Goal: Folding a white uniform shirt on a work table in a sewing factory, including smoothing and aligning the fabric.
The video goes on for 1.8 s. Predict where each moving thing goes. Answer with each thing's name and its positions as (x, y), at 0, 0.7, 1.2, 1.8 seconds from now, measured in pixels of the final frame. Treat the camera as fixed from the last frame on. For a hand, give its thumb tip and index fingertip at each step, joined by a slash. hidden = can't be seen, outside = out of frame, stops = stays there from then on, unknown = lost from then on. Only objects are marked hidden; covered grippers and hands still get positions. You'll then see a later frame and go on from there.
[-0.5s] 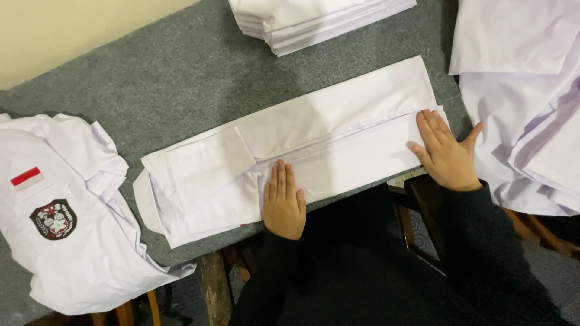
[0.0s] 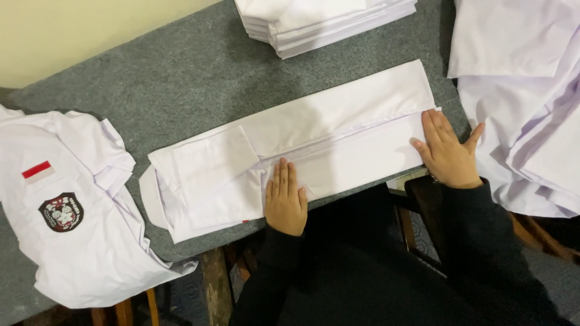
left hand: (302, 187)/(291, 164) (297, 167)/(282, 143) (297, 168)/(283, 146) (317, 138)/(307, 118)
right hand: (414, 141)/(425, 114) (424, 102)/(422, 103) (425, 96)/(424, 97) (308, 93)/(288, 82)

